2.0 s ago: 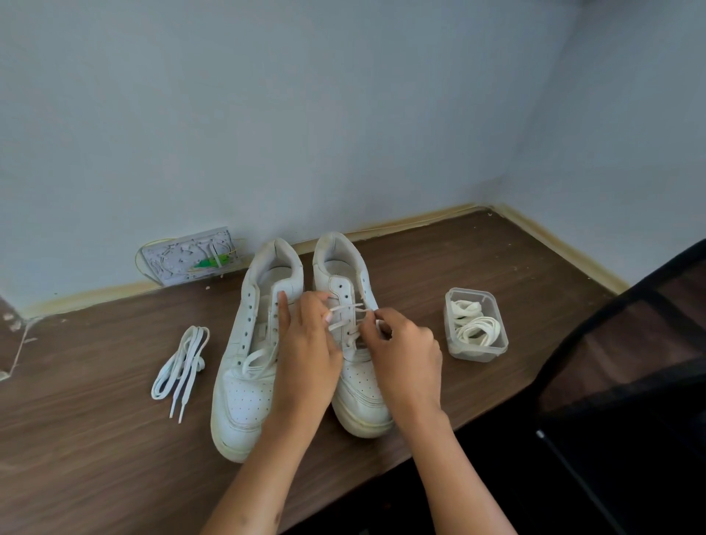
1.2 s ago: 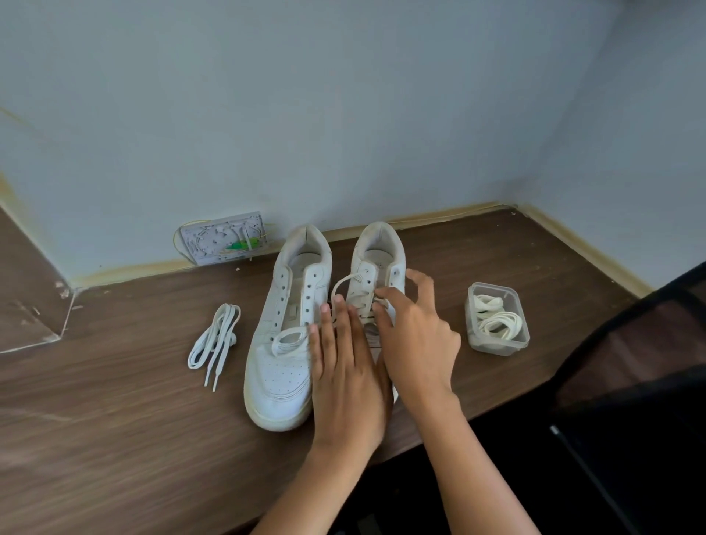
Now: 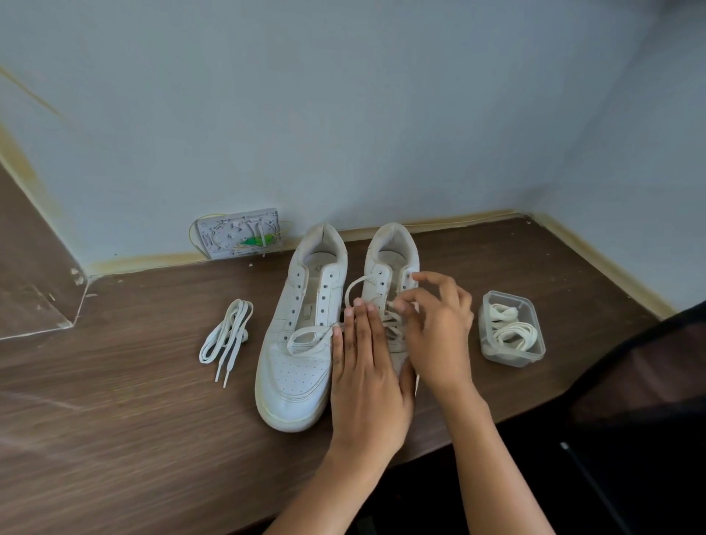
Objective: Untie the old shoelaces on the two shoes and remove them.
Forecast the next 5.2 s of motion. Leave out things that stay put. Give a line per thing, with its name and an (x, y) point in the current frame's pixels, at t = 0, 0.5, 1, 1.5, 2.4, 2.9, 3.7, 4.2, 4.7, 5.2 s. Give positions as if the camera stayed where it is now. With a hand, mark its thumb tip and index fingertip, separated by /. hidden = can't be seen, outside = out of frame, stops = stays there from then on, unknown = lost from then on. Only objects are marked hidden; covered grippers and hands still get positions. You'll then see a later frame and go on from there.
off-white shoelace: (386, 312) (387, 311) (400, 308) (390, 315) (391, 313) (419, 313) (388, 319) (398, 317) (401, 318) (407, 313)
left hand: (404, 358)/(368, 310) (408, 356)/(371, 309) (408, 354)/(371, 306) (407, 358)/(372, 307) (408, 354)/(371, 307) (407, 355)/(371, 308) (405, 359)/(370, 309) (409, 355)/(371, 310) (409, 361)/(378, 315) (407, 366)/(381, 318)
right hand: (401, 305)/(393, 308) (396, 300)/(395, 284) (450, 294)/(443, 287) (395, 307)/(401, 300) (402, 303)/(404, 287) (487, 296)/(482, 290) (392, 313)/(388, 305) (418, 306)/(414, 300) (399, 311)/(401, 303) (436, 298)/(436, 291)

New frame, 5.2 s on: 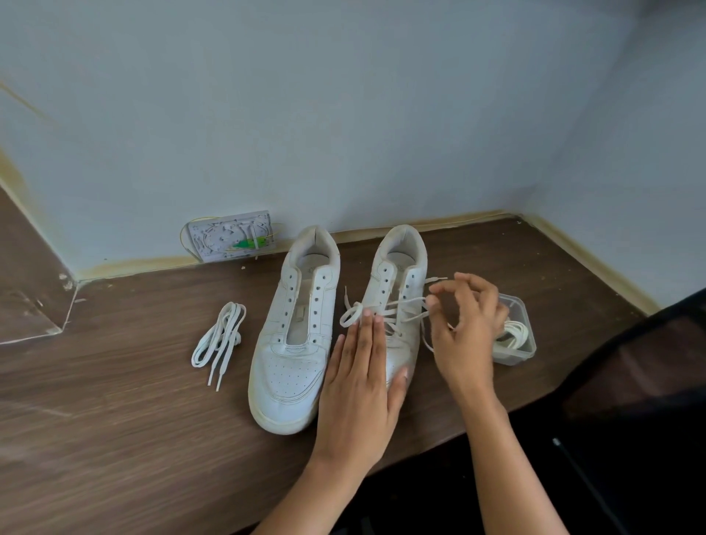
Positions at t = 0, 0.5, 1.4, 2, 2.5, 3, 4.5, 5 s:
off-white shoelace: (399, 313) (408, 311) (424, 316) (430, 321) (428, 329) (435, 327) (414, 333) (419, 332)
left hand: (400, 366)/(374, 319) (403, 367)/(375, 321) (406, 366)/(376, 320) (404, 366)/(376, 321) (396, 341)/(384, 313) (407, 326)/(403, 327) (372, 294)/(369, 300) (408, 325)/(406, 327)
right hand: (428, 298)/(428, 291) (455, 292)/(447, 288) (486, 292)/(486, 281) (470, 292)/(461, 285) (451, 323)/(456, 313) (407, 360)/(427, 321) (393, 358)/(431, 321) (389, 359)/(429, 323)

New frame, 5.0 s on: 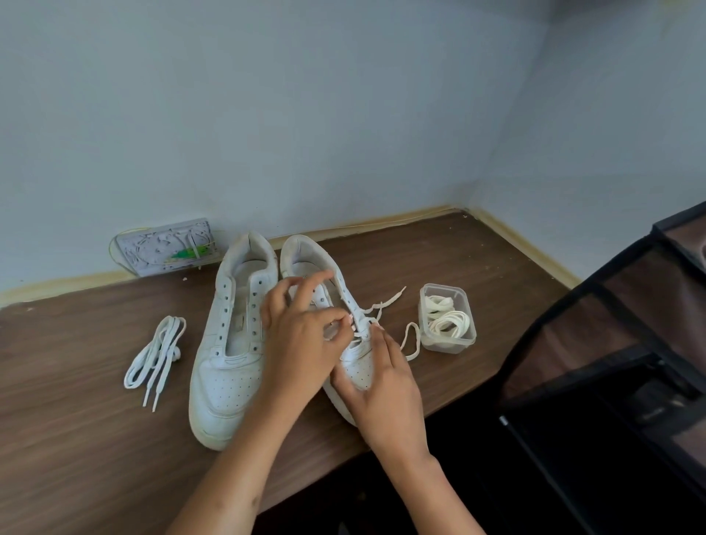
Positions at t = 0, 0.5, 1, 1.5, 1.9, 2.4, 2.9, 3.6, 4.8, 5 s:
off-white shoelace: (360, 330) (353, 329) (352, 328) (353, 329) (353, 330) (347, 339) (358, 333) (366, 326) (315, 326) (305, 322)
left hand: (351, 323)/(349, 326) (324, 307)/(322, 306) (331, 303)/(326, 304) (332, 306)/(325, 292) (318, 309)/(326, 303) (281, 297)/(288, 292) (359, 324)/(357, 330) (356, 328)/(351, 334) (260, 271)/(270, 270) (243, 263)/(241, 256)

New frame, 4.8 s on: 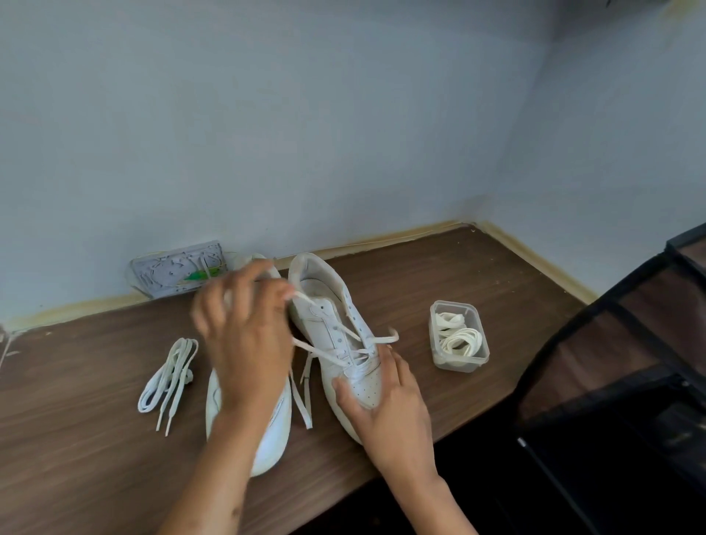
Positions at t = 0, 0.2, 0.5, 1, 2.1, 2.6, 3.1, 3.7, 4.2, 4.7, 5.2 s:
off-white shoelace: (327, 349) (316, 344) (359, 348) (341, 345) (347, 350) (320, 341) (324, 343) (303, 350) (297, 351) (314, 350) (327, 348)
left hand: (272, 294)/(281, 293) (255, 286)/(253, 279) (357, 345)/(351, 331) (305, 310)/(316, 308) (339, 336)/(327, 322) (308, 338)/(306, 324) (315, 370)/(296, 345) (344, 399)/(339, 373) (359, 415)/(347, 369) (363, 412)/(349, 366) (363, 413)/(351, 366)
right hand: (338, 379)/(381, 335) (338, 377)/(380, 334) (333, 381)/(375, 340) (338, 379)/(378, 336) (339, 370)/(383, 331) (340, 348)/(340, 331) (375, 343)/(371, 343) (362, 337)/(355, 336) (340, 345)/(333, 338) (400, 313)/(395, 304) (406, 314)/(403, 307)

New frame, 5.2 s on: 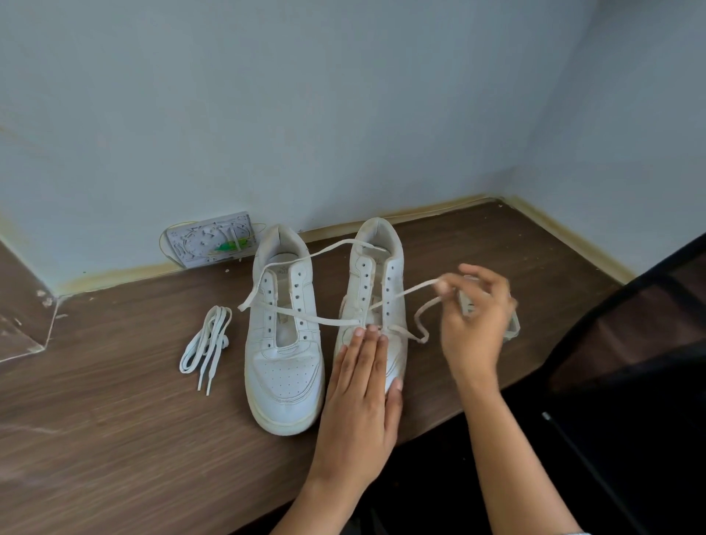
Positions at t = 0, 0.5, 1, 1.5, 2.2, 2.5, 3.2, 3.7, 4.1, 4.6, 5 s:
off-white shoelace: (359, 318) (340, 321) (384, 327) (366, 324) (436, 315) (435, 311) (441, 312) (456, 316) (442, 322) (468, 323) (457, 329)
left hand: (395, 380)/(382, 335) (391, 383)/(380, 339) (397, 379)/(382, 336) (392, 380)/(376, 338) (382, 375)/(376, 336) (390, 371)/(379, 330) (390, 371)/(381, 331) (388, 371)/(379, 333) (390, 370)/(379, 331) (387, 371)/(379, 334) (393, 345)/(395, 327)
right hand: (438, 286)/(435, 279) (374, 316)/(366, 309) (466, 289)/(462, 283) (390, 328)/(393, 325) (386, 324)/(389, 322) (493, 303)/(489, 298) (440, 309)/(434, 307) (390, 321)/(395, 315) (461, 302)/(462, 308) (404, 319)/(392, 322) (414, 314)/(415, 316)

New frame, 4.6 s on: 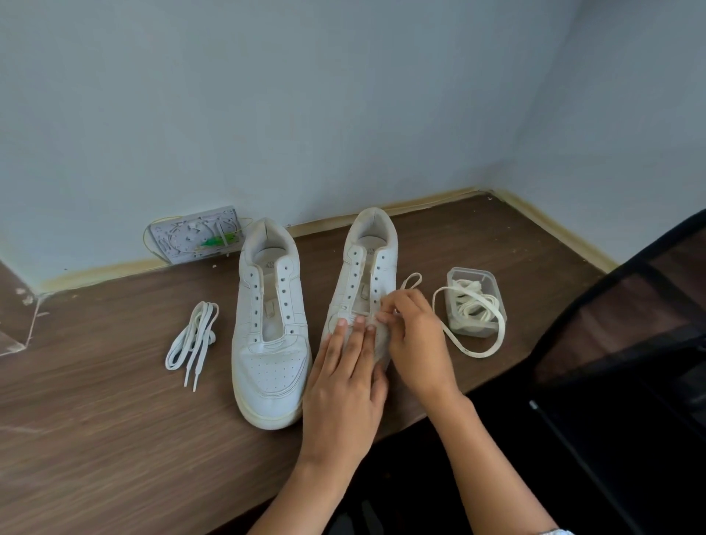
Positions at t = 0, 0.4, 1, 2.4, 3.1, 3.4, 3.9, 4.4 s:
off-white shoelace: (455, 314) (442, 321) (434, 323) (417, 350) (454, 412) (640, 355) (639, 435) (455, 525)
left hand: (374, 364)/(366, 327) (379, 337)/(382, 320) (355, 312)/(355, 297) (385, 282)/(383, 264) unknown
right hand: (391, 312)/(379, 315) (400, 307)/(401, 309) (416, 328)/(392, 298) (415, 266)/(418, 244) unknown

